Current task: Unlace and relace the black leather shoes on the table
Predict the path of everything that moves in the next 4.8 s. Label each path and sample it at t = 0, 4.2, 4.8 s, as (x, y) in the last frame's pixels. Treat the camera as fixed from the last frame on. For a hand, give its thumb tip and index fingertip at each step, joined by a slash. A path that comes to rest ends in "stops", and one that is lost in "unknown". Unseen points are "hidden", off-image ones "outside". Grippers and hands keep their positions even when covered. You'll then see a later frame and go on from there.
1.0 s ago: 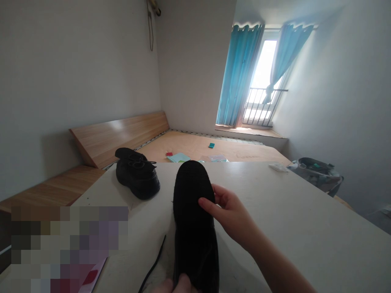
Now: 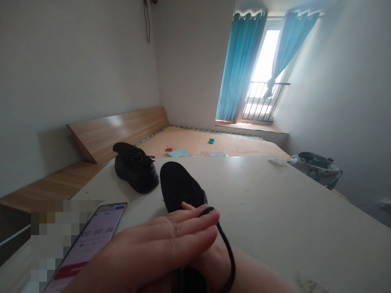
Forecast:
black leather shoe: (191, 275) (191, 275) (194, 254)
black insole: (185, 199) (236, 251) (236, 251)
black shoelace: (227, 248) (239, 205) (239, 205)
left hand: (171, 249)/(210, 227) (157, 204)/(175, 170) (190, 231)/(193, 209)
right hand: outside/(139, 255) (266, 221)/(251, 207) (241, 258)/(233, 235)

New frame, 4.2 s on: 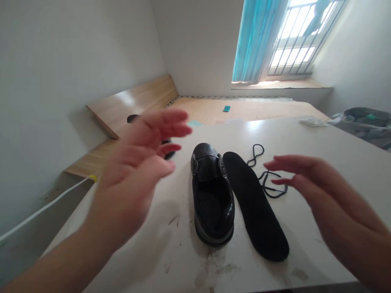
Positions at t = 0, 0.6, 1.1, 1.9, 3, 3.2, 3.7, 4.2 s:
black leather shoe: (211, 195) (212, 204) (212, 204) (211, 201) (225, 211) (224, 213) (227, 209) (226, 217)
black insole: (257, 207) (257, 207) (257, 207) (255, 206) (251, 189) (254, 197) (271, 194) (266, 230)
left hand: (171, 162)/(185, 123) (208, 188)/(209, 170) (206, 186)/(203, 171) (208, 159)/(205, 165) (208, 149)/(212, 147) (200, 152)/(207, 155) (204, 177)/(207, 167) (193, 188)/(209, 164)
right hand: (298, 179)/(278, 166) (259, 212)/(252, 194) (262, 211)/(254, 197) (246, 206)/(244, 180) (272, 185)/(261, 187) (253, 217)/(245, 193) (253, 198)/(258, 199) (239, 210)/(250, 215)

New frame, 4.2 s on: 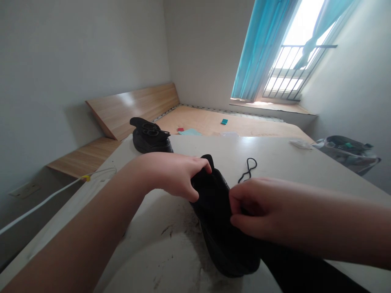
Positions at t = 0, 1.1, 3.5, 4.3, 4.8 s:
black leather shoe: (225, 228) (225, 236) (219, 219) (218, 215) (226, 221)
black insole: (263, 243) (233, 246) (223, 219) (221, 214) (232, 231)
black shoelace: (249, 169) (249, 169) (249, 169) (249, 169) (248, 182)
left hand: (194, 196)/(209, 174) (195, 200)/(209, 177) (195, 200)/(207, 183) (196, 200)/(210, 182) (205, 202)/(205, 205)
right hand: (238, 221)/(248, 228) (211, 218)/(200, 214) (218, 288)/(241, 261) (221, 265)/(232, 254) (257, 202)/(257, 198)

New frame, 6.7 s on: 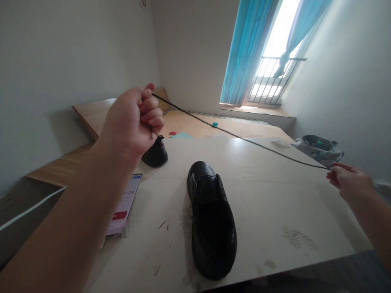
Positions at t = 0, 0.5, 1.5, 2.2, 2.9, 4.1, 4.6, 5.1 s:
black shoelace: (235, 137) (227, 169) (220, 164) (219, 164) (222, 164) (186, 167) stops
left hand: (161, 97)/(166, 85) (216, 182)/(218, 185) (215, 183)/(220, 178) (223, 183)/(220, 177) (226, 160)/(221, 167) (184, 167)/(186, 177) (187, 175)/(185, 184) (188, 175)/(187, 184)

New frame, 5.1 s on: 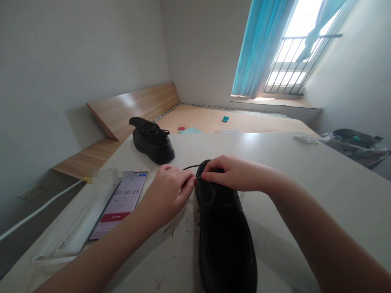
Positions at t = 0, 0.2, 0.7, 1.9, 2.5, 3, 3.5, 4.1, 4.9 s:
black shoelace: (191, 168) (191, 167) (192, 168) (207, 162) (191, 172) (190, 178) (190, 177) (188, 146) (234, 173)
left hand: (195, 178)/(194, 187) (196, 180)/(194, 188) (199, 179)/(195, 186) (182, 186)/(189, 167) (184, 166)/(192, 161) (191, 169)/(189, 171) (189, 169)/(187, 166) (149, 142)/(151, 145) (210, 199)/(210, 182)
right hand: (202, 177)/(207, 185) (205, 175)/(208, 185) (209, 179)/(210, 184) (213, 142)/(220, 153) (191, 161)/(195, 168) (189, 169)/(192, 184) (192, 170)/(194, 184) (209, 145)/(222, 169) (239, 152)/(248, 164)

